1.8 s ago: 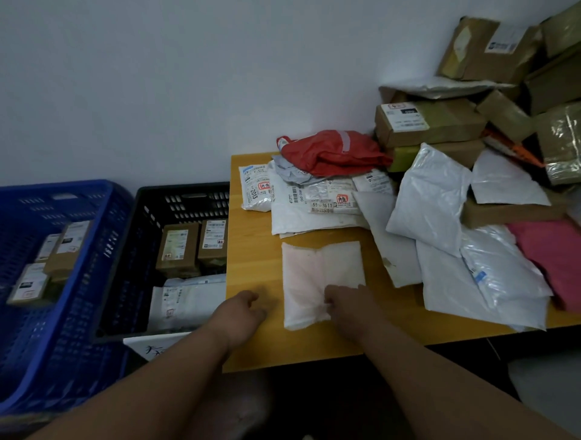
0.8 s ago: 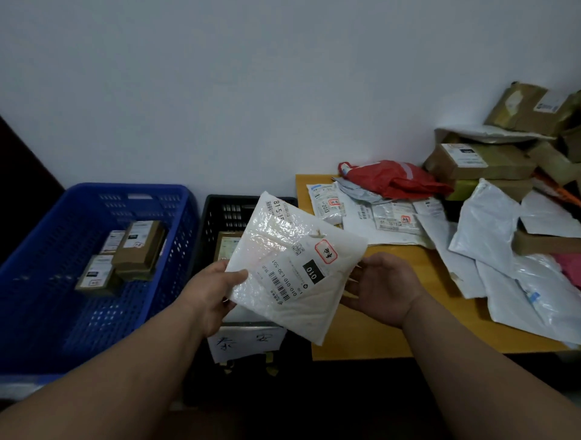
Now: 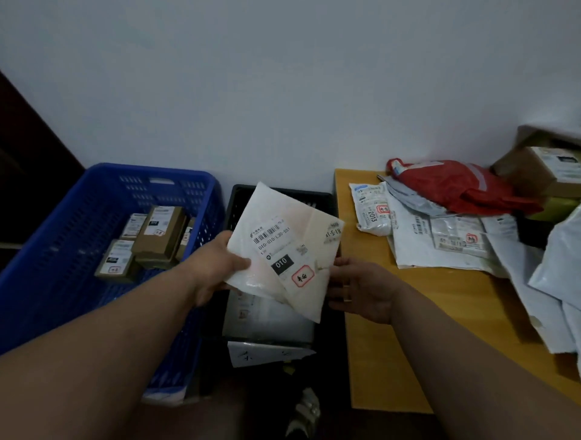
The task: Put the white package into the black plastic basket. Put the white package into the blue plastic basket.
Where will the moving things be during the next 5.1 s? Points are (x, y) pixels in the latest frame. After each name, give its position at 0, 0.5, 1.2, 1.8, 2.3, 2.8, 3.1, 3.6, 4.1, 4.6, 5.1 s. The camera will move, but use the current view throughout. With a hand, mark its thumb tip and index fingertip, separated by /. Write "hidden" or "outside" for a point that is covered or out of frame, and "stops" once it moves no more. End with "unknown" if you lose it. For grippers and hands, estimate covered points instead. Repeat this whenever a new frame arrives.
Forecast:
square white bubble mailer: (284, 251) (267, 247) (271, 310) (265, 307) stops
large white padded envelope with yellowed edge: (427, 239) (427, 239) (427, 239) (427, 239) (427, 239) (421, 241) (430, 242) (436, 262) (386, 308) (391, 319) (359, 335)
left hand: (251, 263)/(251, 242) (236, 234)/(229, 221) (252, 313)/(247, 292) (268, 267)/(263, 253) (345, 249)/(329, 236) (411, 246)/(400, 246) (422, 258)/(422, 251) (424, 255)/(422, 252) (365, 304)/(375, 282) (332, 326)/(342, 292) (285, 330)/(297, 308)
right hand: (325, 274)/(319, 266) (298, 254)/(302, 250) (272, 326)/(291, 320) (281, 273)/(286, 270) (389, 248)/(383, 239) (449, 275)/(440, 253) (456, 273)/(451, 250) (471, 296)/(451, 282) (468, 325)/(466, 329) (478, 354)/(480, 336) (438, 328)/(427, 318)

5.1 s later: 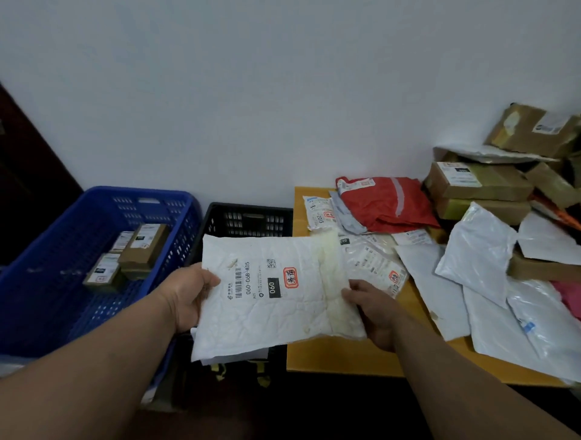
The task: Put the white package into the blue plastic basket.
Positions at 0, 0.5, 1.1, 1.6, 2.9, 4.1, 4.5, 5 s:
large white padded envelope with yellowed edge: (274, 292) (120, 295) (34, 293) (87, 310) (92, 344) stops
small glossy white package: (375, 266) (375, 266) (375, 266) (375, 266) (375, 266) (368, 274) (362, 270) (352, 266)
left hand: (215, 287)/(228, 273) (69, 293)/(64, 278) outside (53, 313)/(64, 301) (114, 282)/(122, 269) (343, 266)/(330, 256) (353, 269)/(343, 270) (341, 271)/(332, 254)
right hand: (341, 290)/(336, 286) (191, 294)/(192, 288) (100, 293)/(118, 268) (112, 319)/(122, 311) (140, 292)/(147, 287) (384, 291)/(386, 285) (378, 291)/(372, 284) (392, 274)/(397, 270)

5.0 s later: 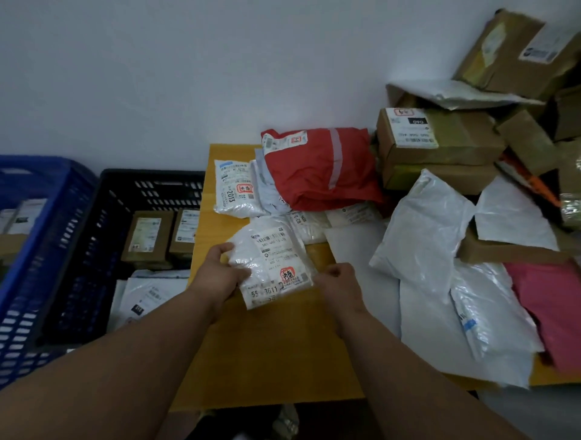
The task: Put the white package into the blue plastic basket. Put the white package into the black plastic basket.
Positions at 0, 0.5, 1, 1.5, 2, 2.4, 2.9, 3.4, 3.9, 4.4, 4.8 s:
small glossy white package: (271, 259) (166, 274) outside outside outside outside (0, 340) stops
left hand: (248, 274)/(238, 249) (126, 295)/(126, 264) outside outside outside outside outside outside (82, 301)/(100, 292) (244, 271)/(240, 256) (270, 248)/(267, 238)
right hand: (313, 274)/(323, 266) (203, 293)/(209, 288) outside outside outside outside/(5, 357) outside outside (163, 372)/(186, 357) (335, 333)/(340, 310) (341, 315)/(345, 298)

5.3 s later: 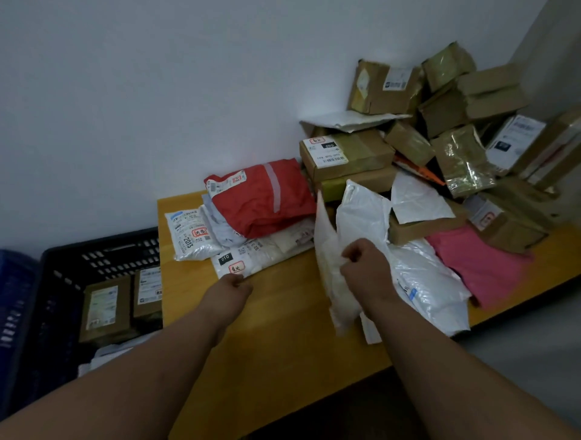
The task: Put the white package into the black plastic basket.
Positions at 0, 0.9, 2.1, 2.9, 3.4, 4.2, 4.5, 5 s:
white padded envelope with yellowish label: (334, 268) (302, 305) (80, 346) (149, 386) (147, 386) (152, 378) stops
left hand: (250, 280)/(242, 273) (260, 326)/(261, 320) outside (86, 395)/(84, 399) (97, 390)/(91, 396) (72, 352)/(73, 341) (84, 334)/(85, 324) (179, 252)/(172, 258)
right hand: (346, 266)/(341, 253) (359, 320)/(355, 311) (98, 354)/(106, 324) (151, 369)/(173, 338) (131, 388)/(149, 363) (107, 345)/(122, 327) (158, 338)/(170, 321) (230, 251)/(227, 244)

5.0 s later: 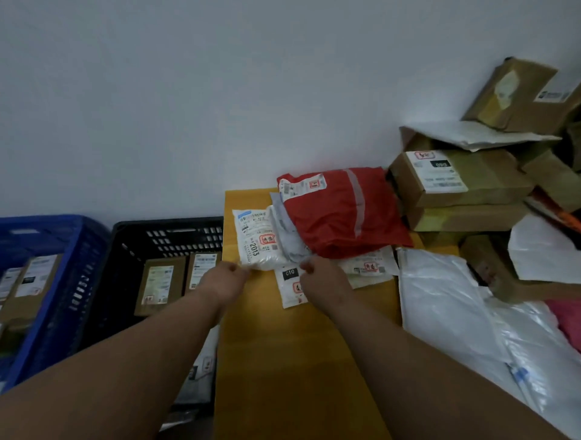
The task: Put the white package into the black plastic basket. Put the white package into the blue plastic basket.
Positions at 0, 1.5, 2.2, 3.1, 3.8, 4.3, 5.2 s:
small narrow white pouch marked 2013: (258, 239) (181, 244) outside outside (51, 353) (79, 351) (48, 353)
left hand: (249, 264)/(238, 265) (155, 290)/(161, 279) outside outside outside (3, 373)/(9, 372) outside
right hand: (304, 274)/(299, 263) (177, 272)/(187, 255) outside outside (41, 360)/(61, 354) (49, 373)/(69, 376) (36, 374)/(45, 363)

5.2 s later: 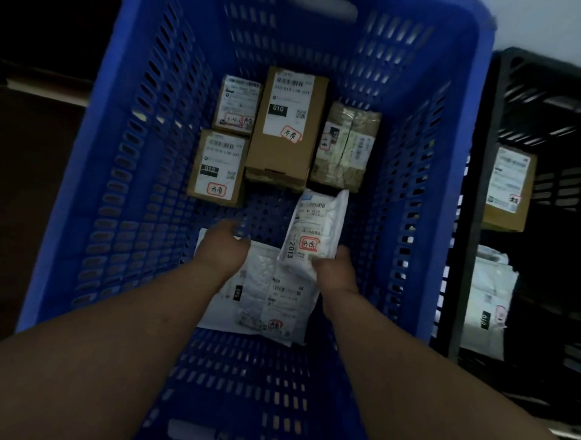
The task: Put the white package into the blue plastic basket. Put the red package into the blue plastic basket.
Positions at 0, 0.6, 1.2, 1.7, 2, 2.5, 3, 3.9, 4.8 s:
small narrow white pouch marked 2013: (313, 232) (207, 295) (225, 303) stops
left hand: (247, 234)/(236, 220) (191, 282)/(183, 268) (244, 284)/(240, 283) outside outside outside outside unknown
right hand: (313, 259)/(319, 247) (230, 315)/(240, 312) (284, 298)/(291, 277) outside outside outside outside unknown

